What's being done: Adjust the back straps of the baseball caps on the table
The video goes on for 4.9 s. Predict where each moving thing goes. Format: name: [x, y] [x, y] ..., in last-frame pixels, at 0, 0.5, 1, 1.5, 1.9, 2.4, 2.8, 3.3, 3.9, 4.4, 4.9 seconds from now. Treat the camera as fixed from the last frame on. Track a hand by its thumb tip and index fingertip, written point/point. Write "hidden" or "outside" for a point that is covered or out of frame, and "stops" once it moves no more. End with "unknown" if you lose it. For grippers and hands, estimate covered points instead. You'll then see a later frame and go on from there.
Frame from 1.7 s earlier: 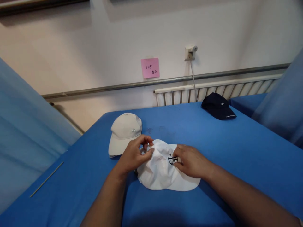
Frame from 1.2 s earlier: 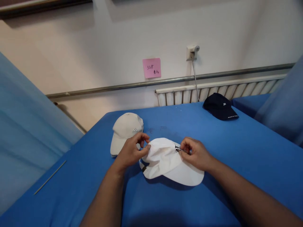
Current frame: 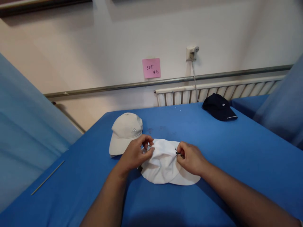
white cap with black CK logo: [168, 163] [166, 161] [177, 158] [178, 158] [180, 158] [176, 153] [176, 153] [176, 151] [175, 151] [173, 149] [176, 152]
left hand: [152, 148]/[153, 143] [155, 148]/[154, 143] [160, 125]/[158, 118] [158, 143]/[157, 136] [160, 145]/[158, 136] [155, 140]/[153, 136] [163, 147]/[158, 148] [162, 145]/[160, 144] [161, 143]/[160, 140] [158, 140]/[159, 143] [161, 142]/[161, 145]
right hand: [180, 156]/[179, 154] [174, 155]/[174, 145] [182, 140]/[185, 142] [184, 141]/[187, 144] [184, 141]/[187, 145] [186, 136]/[185, 133] [183, 140]/[182, 136] [186, 139]/[186, 134] [186, 135]/[184, 130] [190, 131]/[186, 131] [190, 131]/[186, 131]

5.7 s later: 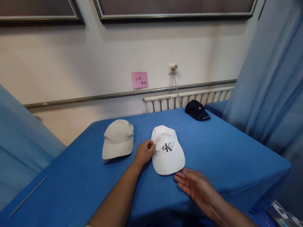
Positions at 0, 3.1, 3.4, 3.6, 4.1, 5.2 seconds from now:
white cap with black CK logo: [167, 150] [226, 130] stops
beige baseball cap: [118, 139] [118, 139] [120, 140] [122, 136] [128, 131] [162, 125]
left hand: [155, 145]/[154, 148] [107, 141]/[92, 143] [105, 150]/[92, 152] [106, 150]/[94, 151] [131, 144]/[130, 144] [146, 130]/[148, 129]
right hand: [183, 170]/[183, 170] [169, 143]/[168, 140] [168, 145]/[167, 143] [169, 145]/[167, 144] [169, 145]/[166, 144] [169, 136]/[169, 137]

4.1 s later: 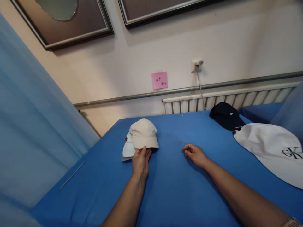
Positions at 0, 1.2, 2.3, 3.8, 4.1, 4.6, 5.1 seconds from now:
beige baseball cap: [144, 134] [179, 129] [194, 144] [179, 136] stops
left hand: [146, 147]/[146, 146] [162, 132]/[165, 131] [180, 143]/[184, 144] [181, 168]/[187, 164] [183, 166]/[186, 165] [175, 161]/[179, 161] [183, 160]/[185, 161]
right hand: [186, 152]/[183, 150] [187, 142]/[186, 143] unknown

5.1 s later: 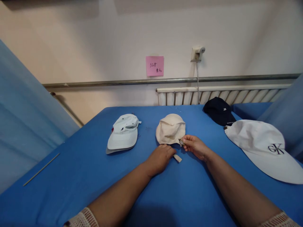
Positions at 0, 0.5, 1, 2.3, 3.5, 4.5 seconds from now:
left hand: [174, 155]/[176, 156] [171, 149]/[172, 149] [170, 147]/[170, 148] [171, 148]/[171, 150] [171, 149]/[171, 147] [169, 148]/[170, 143]
right hand: [181, 140]/[182, 142] [179, 140]/[180, 143] [178, 140]/[180, 143] [175, 143]/[177, 145] [176, 142]/[178, 146] [176, 143]/[175, 142]

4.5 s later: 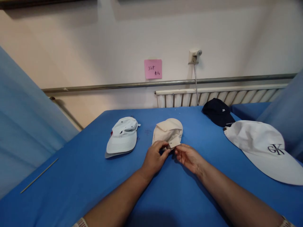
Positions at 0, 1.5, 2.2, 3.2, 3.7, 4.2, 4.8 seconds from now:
left hand: [169, 150]/[169, 145] [170, 151]/[170, 147] [172, 151]/[174, 150] [172, 153]/[172, 146] [170, 150]/[170, 150] [172, 153]/[173, 148] [164, 143]/[166, 141]

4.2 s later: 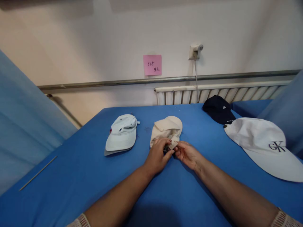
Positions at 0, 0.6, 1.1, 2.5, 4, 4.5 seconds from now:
left hand: [172, 151]/[172, 146] [164, 141]/[166, 138] [166, 144]/[169, 140] [172, 152]/[175, 149] [170, 145]/[166, 146] [172, 149]/[170, 148]
right hand: [174, 142]/[174, 142] [171, 147]/[170, 142] [172, 145]/[167, 140] [177, 140]/[175, 143] [171, 146]/[176, 148] [172, 145]/[176, 147]

